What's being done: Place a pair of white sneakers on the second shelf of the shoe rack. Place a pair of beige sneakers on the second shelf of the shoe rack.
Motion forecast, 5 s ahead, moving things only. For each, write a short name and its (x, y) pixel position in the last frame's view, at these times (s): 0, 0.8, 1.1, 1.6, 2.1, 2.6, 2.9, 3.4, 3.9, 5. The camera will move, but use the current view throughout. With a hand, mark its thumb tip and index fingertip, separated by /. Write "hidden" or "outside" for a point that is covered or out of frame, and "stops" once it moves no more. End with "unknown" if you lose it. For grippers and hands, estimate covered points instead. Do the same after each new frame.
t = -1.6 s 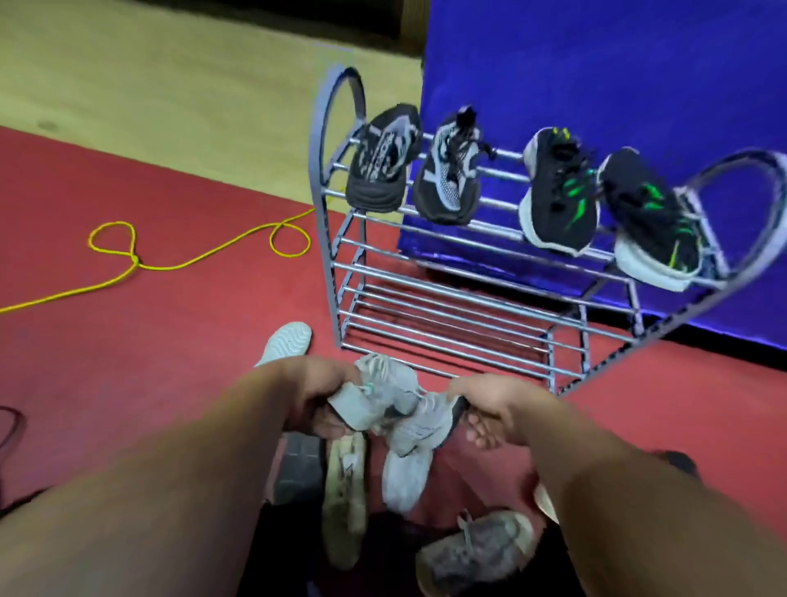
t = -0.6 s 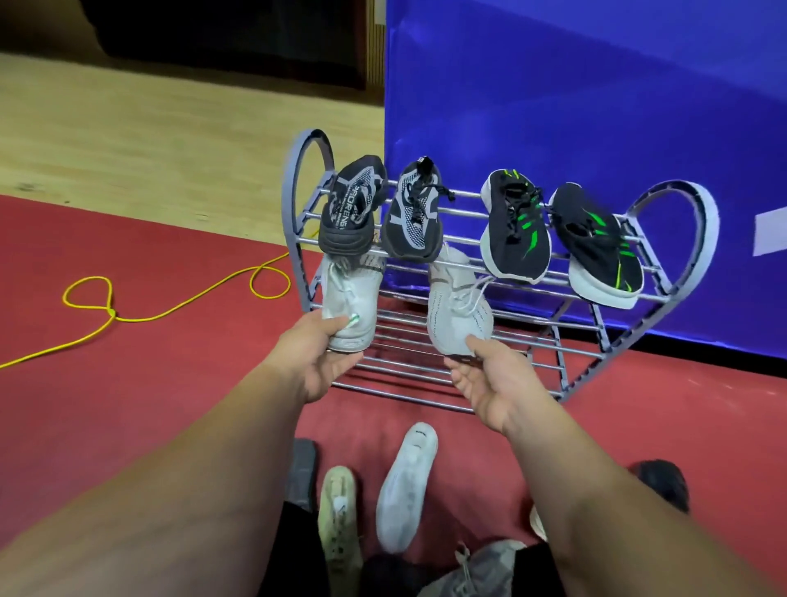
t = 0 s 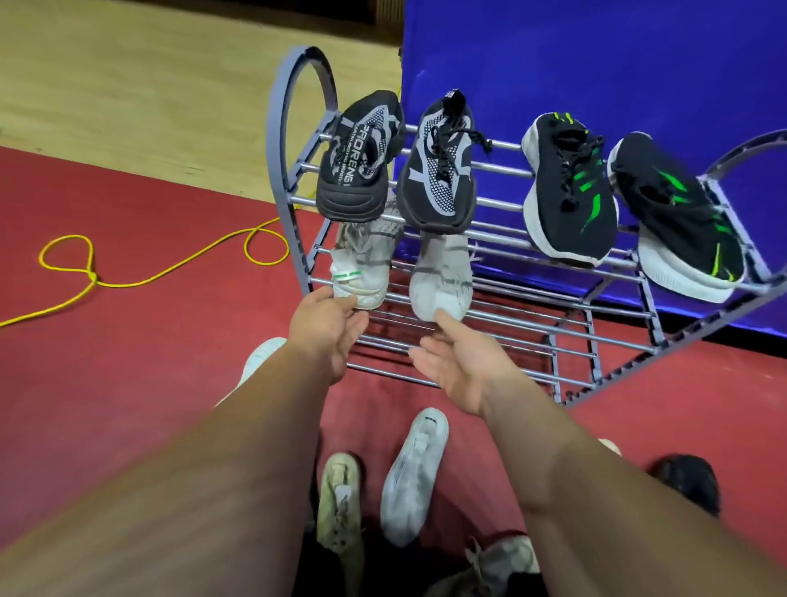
white lace-up sneaker: (443, 276) (428, 290) stops
beige patterned mesh sneaker: (489, 569) (489, 569) (489, 569) (489, 569) (489, 569) (489, 569) (489, 569) (495, 521) (461, 497) (497, 470)
beige patterned mesh sneaker: (609, 447) (609, 447) (609, 447) (609, 447) (609, 447) (609, 447) (609, 447) (609, 447) (600, 483) (679, 573)
left hand: (353, 304)/(342, 293) (337, 304)/(339, 307) (362, 365)/(358, 367) (486, 439)/(483, 447) (460, 503)/(470, 509) (434, 562)/(418, 574) (457, 595)/outside (479, 504)/(468, 496) (468, 474)/(452, 453) (485, 455)/(487, 480)
right hand: (430, 312)/(425, 329) (412, 306)/(403, 323) (487, 335)/(484, 351) (686, 471)/(692, 483) (585, 488)/(581, 492) (533, 530)/(529, 539) (532, 563)/(521, 546) (546, 513)/(540, 543) (552, 512)/(537, 512) (587, 491)/(600, 525)

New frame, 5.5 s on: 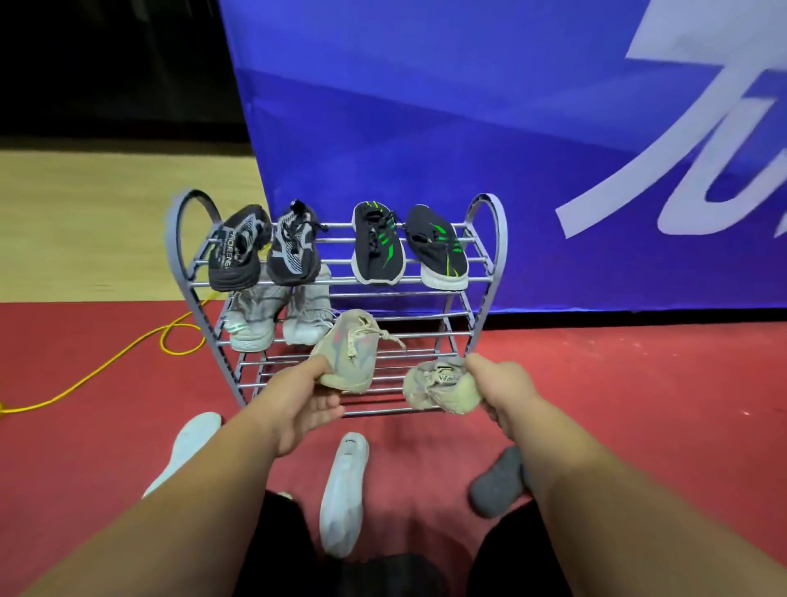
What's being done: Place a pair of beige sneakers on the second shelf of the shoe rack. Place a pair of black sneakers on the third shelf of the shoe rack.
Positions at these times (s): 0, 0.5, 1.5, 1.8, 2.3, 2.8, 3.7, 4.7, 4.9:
beige patterned mesh sneaker: (348, 351) (365, 326) (378, 314) (376, 318) (383, 315) (384, 307) stops
beige patterned mesh sneaker: (443, 385) (439, 327) (430, 308) (433, 309) (427, 305) stops
left hand: (332, 371)/(343, 372) (361, 352)/(370, 347) (380, 326)/(386, 322) (379, 334)/(377, 343) (384, 332)/(381, 338) (317, 404)/(310, 406) (120, 540)/(111, 546) (324, 563)/(316, 573) (331, 565)/(321, 575)
right hand: (463, 362)/(467, 385) (472, 320)/(467, 342) (434, 323)/(428, 337) (436, 323)/(428, 338) (431, 320)/(422, 334) (386, 361)/(390, 367) (284, 451)/(292, 456) (392, 517)/(401, 539) (389, 512)/(397, 536)

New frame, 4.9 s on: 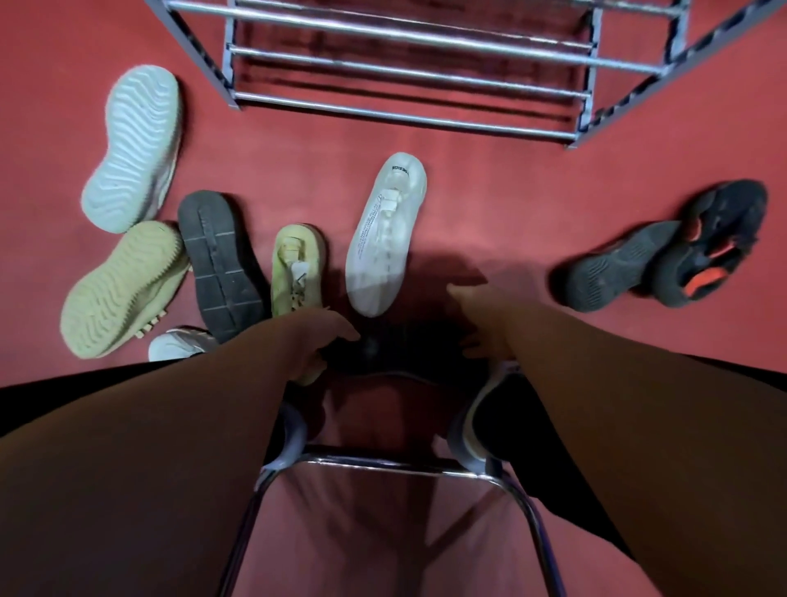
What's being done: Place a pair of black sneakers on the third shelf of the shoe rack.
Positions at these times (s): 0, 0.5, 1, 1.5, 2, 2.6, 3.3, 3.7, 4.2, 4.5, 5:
black 750 sneaker with orange marks: (406, 348) (383, 274) (372, 241) (367, 244) (363, 238) (368, 242) (468, 141) outside hidden hidden hidden
black 750 sneaker with orange marks: (223, 265) (223, 265) (223, 265) (226, 275) (250, 262) (267, 268) (168, 233) (335, 202) (377, 131) (296, 131) (290, 27)
left hand: (360, 336)/(347, 337) (336, 227)/(328, 247) (235, 280)/(235, 284) (232, 299)/(234, 305) (273, 285)/(277, 294) (293, 307)/(301, 314) outside/(3, 173) unknown
right hand: (446, 287)/(448, 310) (381, 278)/(392, 278) (386, 262)/(379, 251) (374, 265)/(368, 272) (373, 258)/(363, 261) (376, 268)/(369, 274) (518, 144)/(507, 134) unknown

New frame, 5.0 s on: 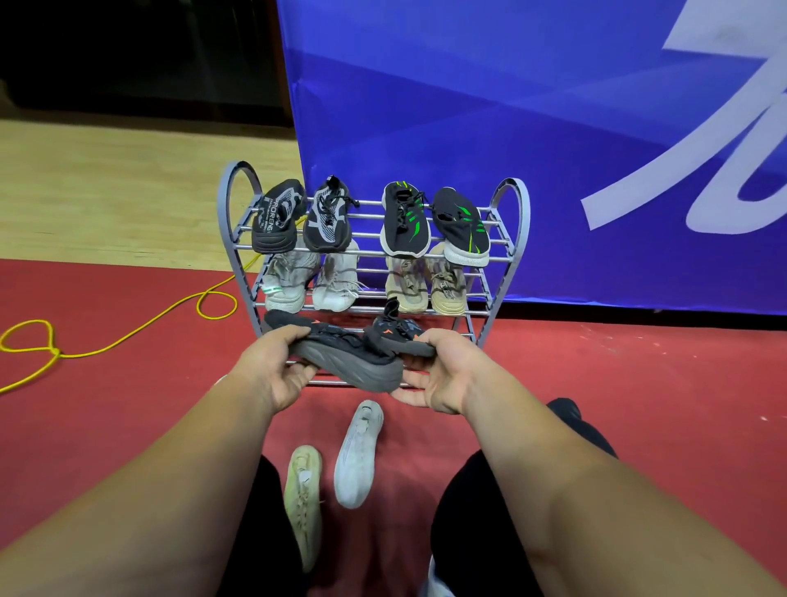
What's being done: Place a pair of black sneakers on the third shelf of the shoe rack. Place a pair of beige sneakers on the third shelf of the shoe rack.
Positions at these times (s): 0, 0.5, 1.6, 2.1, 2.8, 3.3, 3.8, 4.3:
black 750 sneaker with orange marks: (398, 336) (386, 337) (357, 338) (356, 340) (348, 340) (347, 330) stops
black 750 sneaker with orange marks: (334, 351) (342, 362) (294, 346) (300, 337) stops
left hand: (314, 334)/(311, 334) (360, 351)/(369, 356) (283, 361)/(294, 350) (301, 337)/(302, 340) (294, 353)/(294, 349) (287, 372)/(290, 368) (180, 431)/(185, 431) (159, 483)/(154, 495)
right hand: (412, 354)/(400, 347) (397, 357)/(383, 349) (356, 351)/(352, 350) (357, 349)/(355, 333) (342, 353)/(340, 361) (335, 374)/(333, 377) (282, 399)/(281, 405) (288, 428)/(289, 426)

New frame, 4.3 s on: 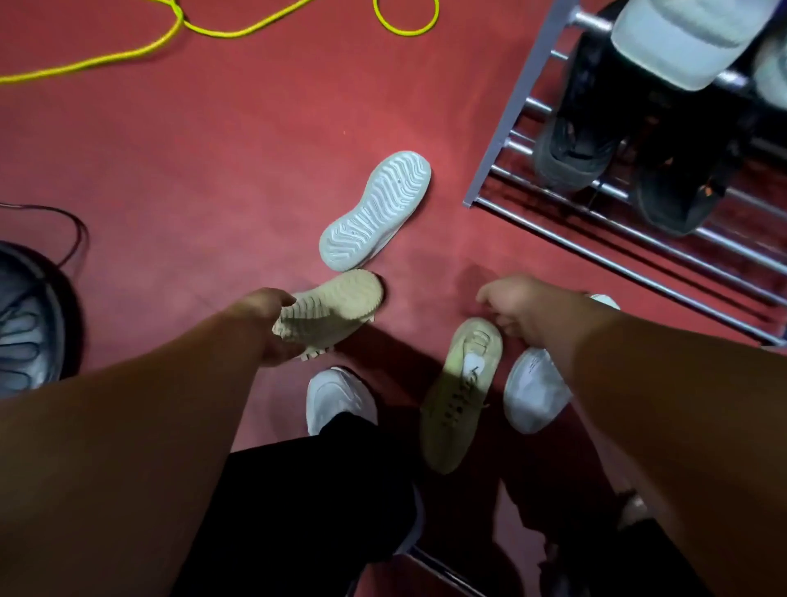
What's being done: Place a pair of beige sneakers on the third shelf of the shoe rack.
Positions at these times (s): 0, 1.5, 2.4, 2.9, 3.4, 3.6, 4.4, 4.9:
tan knit sneaker with white tag: (461, 394) (563, 325) outside outside outside outside outside outside
tan knit sneaker with ribbed sole: (327, 313) (364, 293) outside outside outside outside outside outside
left hand: (298, 304)/(290, 312) (359, 244)/(362, 257) outside outside outside outside outside outside
right hand: (481, 301)/(488, 304) (600, 321)/(603, 310) outside outside outside outside outside outside

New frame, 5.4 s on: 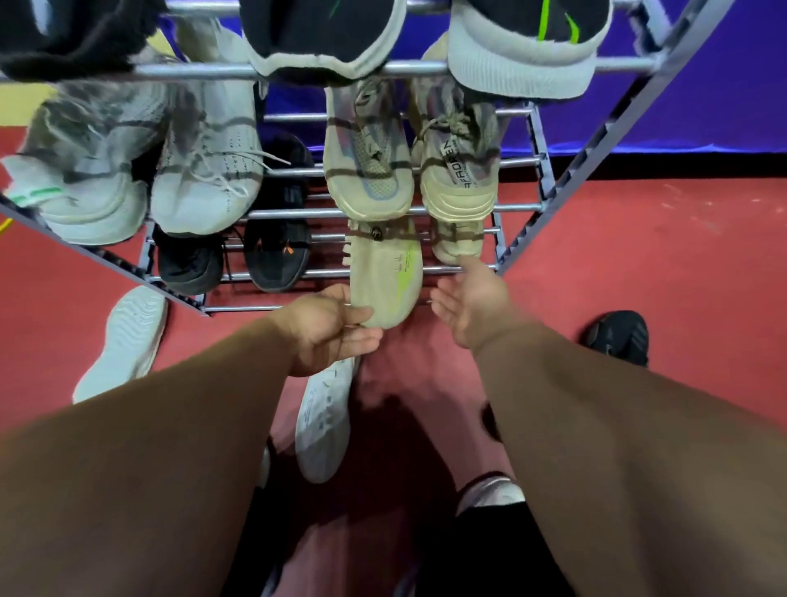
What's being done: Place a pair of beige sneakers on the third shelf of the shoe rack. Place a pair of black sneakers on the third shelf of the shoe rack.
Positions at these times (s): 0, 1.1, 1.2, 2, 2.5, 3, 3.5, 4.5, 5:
tan knit sneaker with ribbed sole: (384, 271) (367, 253) (368, 252) (388, 243) stops
black sneaker with red heel tab: (617, 337) (617, 337) (617, 337) (617, 337) (617, 337) (617, 337) (617, 337) (617, 337) (606, 368)
left hand: (373, 316)/(372, 303) (363, 288)/(347, 264) (365, 285)/(349, 262) (360, 284)/(360, 281) (179, 357)/(159, 354) (370, 492)/(359, 462) unknown
right hand: (448, 256)/(442, 275) (452, 255)/(461, 256) (450, 257)/(459, 259) (450, 272)/(451, 284) (483, 292)/(485, 298) outside outside (639, 429)/(644, 443) (592, 406)/(582, 413)

